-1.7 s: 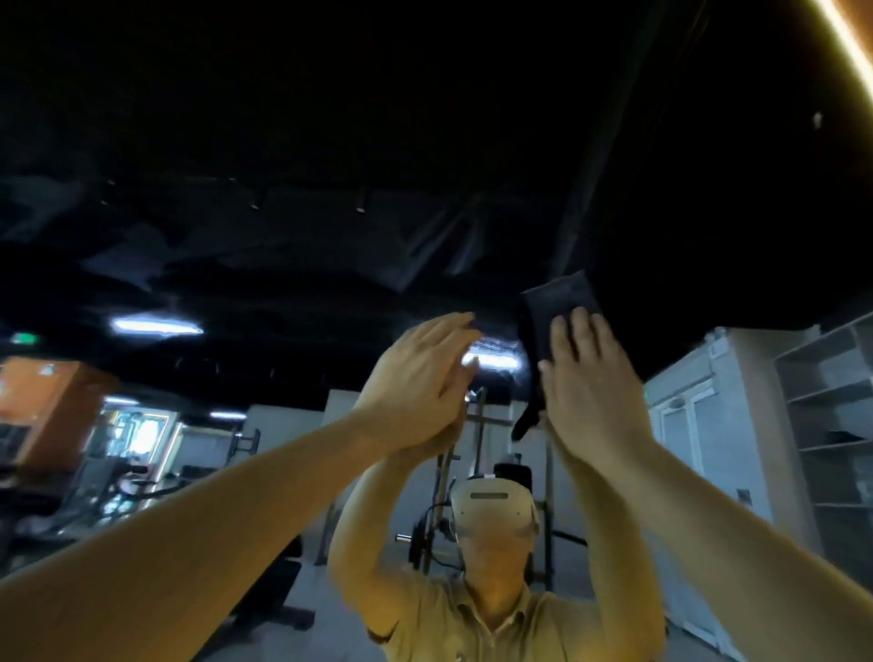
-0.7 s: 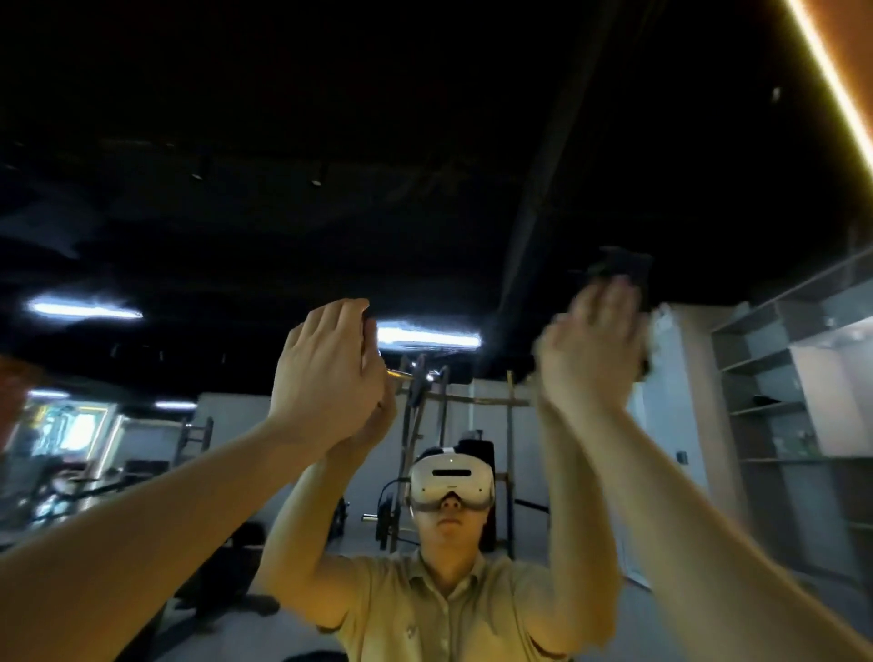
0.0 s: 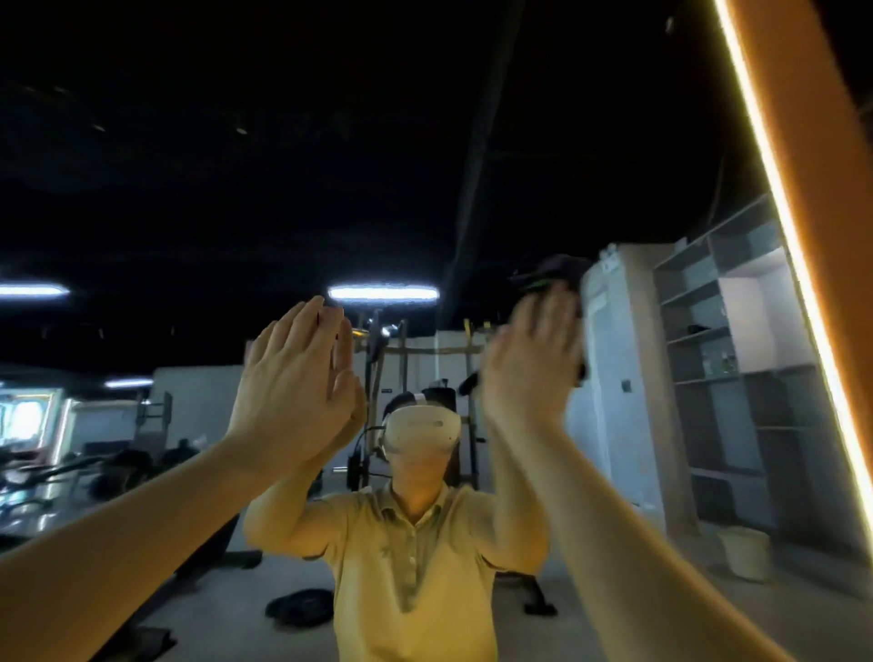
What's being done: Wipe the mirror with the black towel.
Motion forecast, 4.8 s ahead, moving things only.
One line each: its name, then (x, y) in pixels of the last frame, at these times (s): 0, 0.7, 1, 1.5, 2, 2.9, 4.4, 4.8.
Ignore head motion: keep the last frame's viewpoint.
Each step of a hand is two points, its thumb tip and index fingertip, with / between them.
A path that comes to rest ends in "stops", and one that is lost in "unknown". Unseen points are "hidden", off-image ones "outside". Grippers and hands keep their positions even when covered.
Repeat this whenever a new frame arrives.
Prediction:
black towel: (546, 303) (482, 404) (665, 409) (545, 554) outside (380, 517) (291, 574) outside
left hand: (345, 363)/(331, 312) (423, 374)/(401, 322) (424, 488)/(406, 414) (475, 588)/(445, 503) (505, 593)/(447, 506) (336, 512)/(311, 437) (165, 513)/(187, 457) outside
right hand: (510, 326)/(540, 291) (453, 453)/(458, 393) (641, 435)/(661, 391) (552, 611)/(540, 541) outside (380, 558)/(371, 493) (312, 606)/(288, 580) outside

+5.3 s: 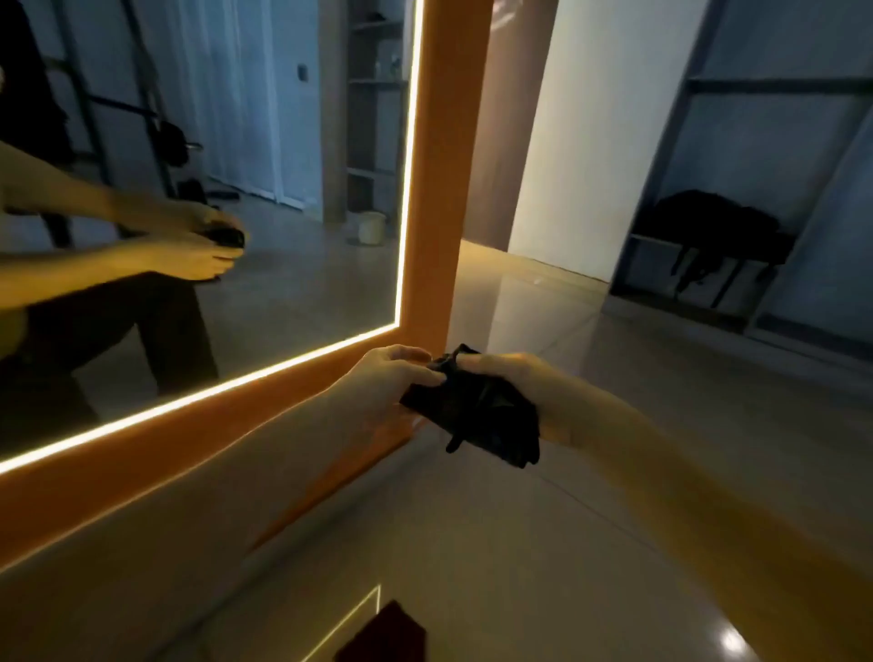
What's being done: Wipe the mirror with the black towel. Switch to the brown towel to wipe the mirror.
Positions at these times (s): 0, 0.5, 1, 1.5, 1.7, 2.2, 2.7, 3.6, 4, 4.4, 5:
black towel: (477, 407) (535, 530) (505, 599) (505, 599) (505, 599) (505, 599) hidden hidden hidden hidden hidden
brown towel: (386, 639) (386, 639) (407, 643) (390, 599) (372, 528) outside hidden hidden hidden hidden hidden
left hand: (445, 379)/(434, 361) (498, 503)/(502, 496) (373, 643)/(359, 640) (380, 640)/(381, 623) (358, 589)/(365, 570) (82, 149)/(111, 116) outside unknown
right hand: (448, 360)/(453, 376) (560, 516)/(569, 500) (430, 645)/(431, 641) (414, 606)/(406, 591) (397, 553)/(368, 521) (167, 176)/(177, 217) outside unknown

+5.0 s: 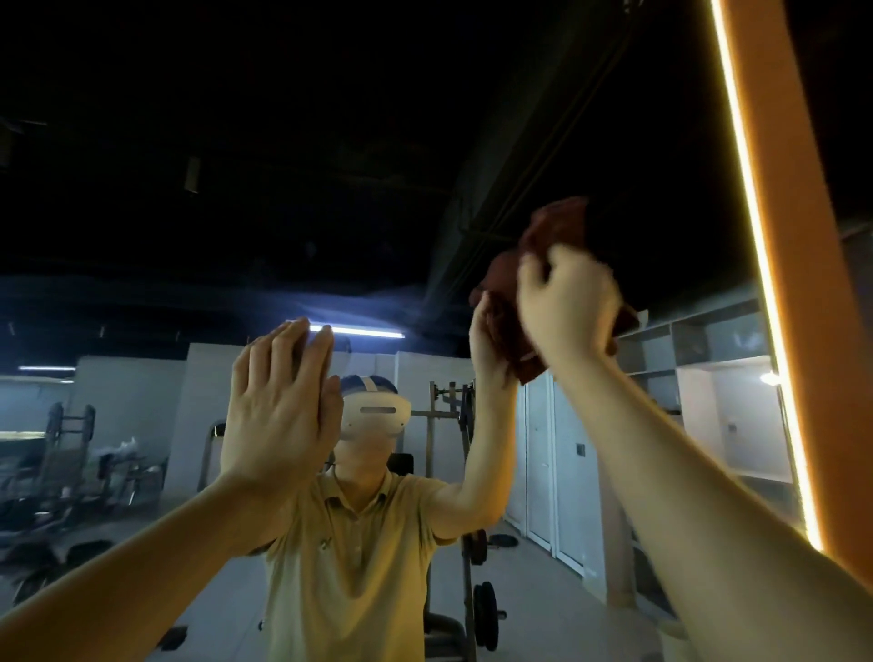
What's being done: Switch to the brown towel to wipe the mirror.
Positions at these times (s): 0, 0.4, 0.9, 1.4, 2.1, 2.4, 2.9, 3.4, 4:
brown towel: (562, 273) (489, 346) (429, 379) (395, 379) (429, 473) (601, 391) (605, 477) (402, 613) (418, 624)
left hand: (328, 377)/(318, 338) (327, 378)/(316, 336) (327, 379)/(314, 331) (319, 374)/(302, 316) (333, 442)/(308, 376) (356, 472)/(318, 403) (384, 486)/(317, 410) (328, 608)/(303, 518) (351, 630)/(310, 533)
right hand: (530, 251)/(535, 276) (479, 349)/(473, 318) (399, 391)/(400, 332) (349, 393)/(357, 333) (397, 488)/(391, 423) (566, 378)/(606, 336) (577, 474)/(603, 421) (367, 644)/(361, 560) (367, 621)/(408, 548)

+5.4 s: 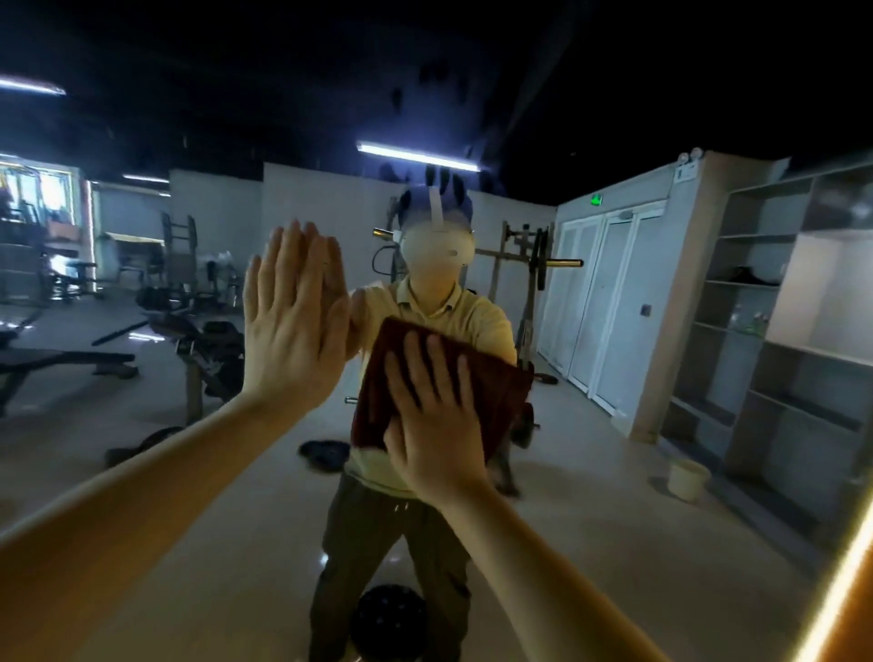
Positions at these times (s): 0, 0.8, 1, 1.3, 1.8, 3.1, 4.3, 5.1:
brown towel: (436, 392) (438, 278) (519, 177) (367, 235) (366, 182) (251, 127) (218, 108) (243, 216)
left hand: (335, 293)/(310, 231) (278, 227)/(251, 149) (280, 228)/(255, 151) (266, 224)/(253, 153) (274, 231)/(255, 156) (127, 111)/(102, 39) (133, 131)/(97, 42) (103, 110)/(93, 45)
right hand: (391, 410)/(395, 350) (407, 290)/(413, 223) (493, 145)/(552, 99) (338, 247)/(342, 182) (315, 185)/(334, 120) (212, 146)/(207, 74) (160, 116)/(175, 40) (215, 236)/(202, 167)

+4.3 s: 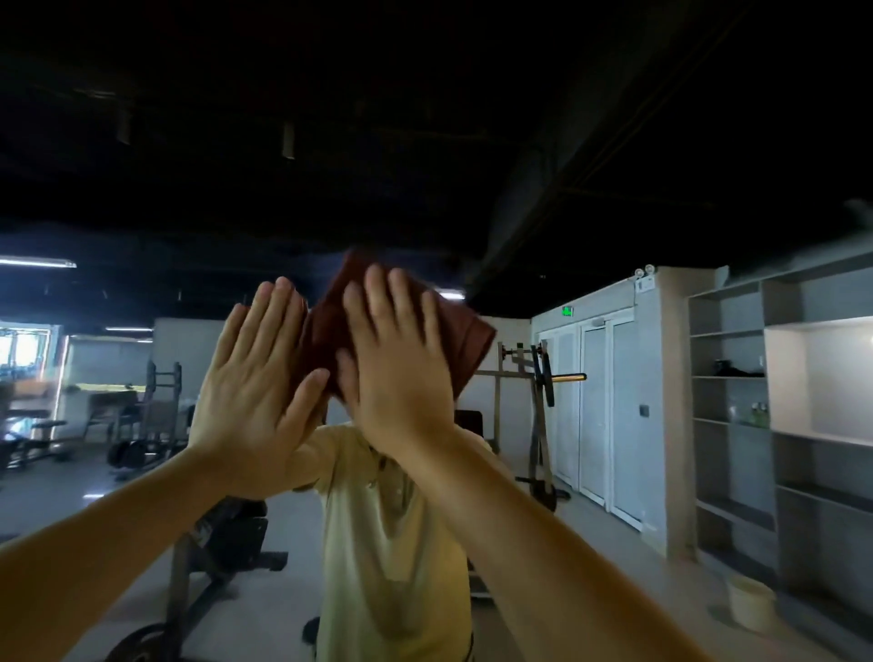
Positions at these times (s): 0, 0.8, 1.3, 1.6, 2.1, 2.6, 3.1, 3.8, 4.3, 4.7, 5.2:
brown towel: (393, 334) (415, 430) (410, 395) (567, 446) (376, 586) (358, 630) (514, 644) (463, 623) (470, 457) (260, 527) (292, 317)
left hand: (322, 366)/(297, 295) (321, 360)/(293, 297) (306, 405)/(283, 341) (310, 508)/(280, 430) (295, 511)/(277, 428) (227, 642)/(207, 550) (252, 648)/(213, 555) (245, 651)/(211, 562) outside/(204, 577) (131, 475)/(128, 397) (132, 378)/(103, 300)
right hand: (342, 347)/(361, 285) (386, 454)/(377, 388) (345, 400)/(367, 340) (514, 457)/(530, 391) (328, 637)/(313, 558) (284, 645)/(319, 562) (490, 636)/(548, 590) (432, 612)/(494, 563) (435, 473)/(443, 407) (220, 562)/(210, 491) (229, 292)/(297, 253)

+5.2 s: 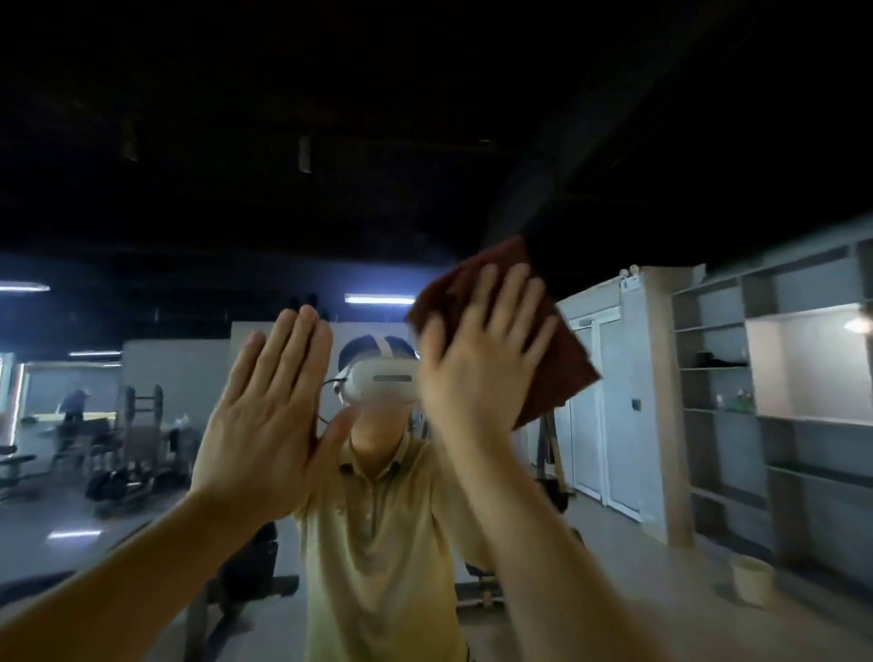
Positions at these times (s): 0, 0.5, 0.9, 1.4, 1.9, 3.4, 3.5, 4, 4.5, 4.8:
brown towel: (502, 334) (607, 269) (508, 284) (374, 339) (373, 325) (479, 267) (477, 235) (520, 283) (371, 391) (358, 267)
left hand: (348, 403)/(316, 325) (354, 406)/(315, 324) (350, 407)/(312, 324) (347, 401)/(286, 319) (342, 403)/(288, 322) (334, 410)/(284, 328) (334, 411)/(285, 327) (222, 429)/(176, 348) (165, 431)/(126, 361) (176, 444)/(128, 366)
right hand: (440, 312)/(499, 272) (565, 237)/(607, 217) (460, 312)/(469, 257) (350, 385)/(325, 322) (322, 349)/(328, 291) (432, 275)/(453, 215) (435, 226)/(468, 181) (477, 284)/(508, 238) (346, 432)/(315, 359) (306, 259)/(352, 223)

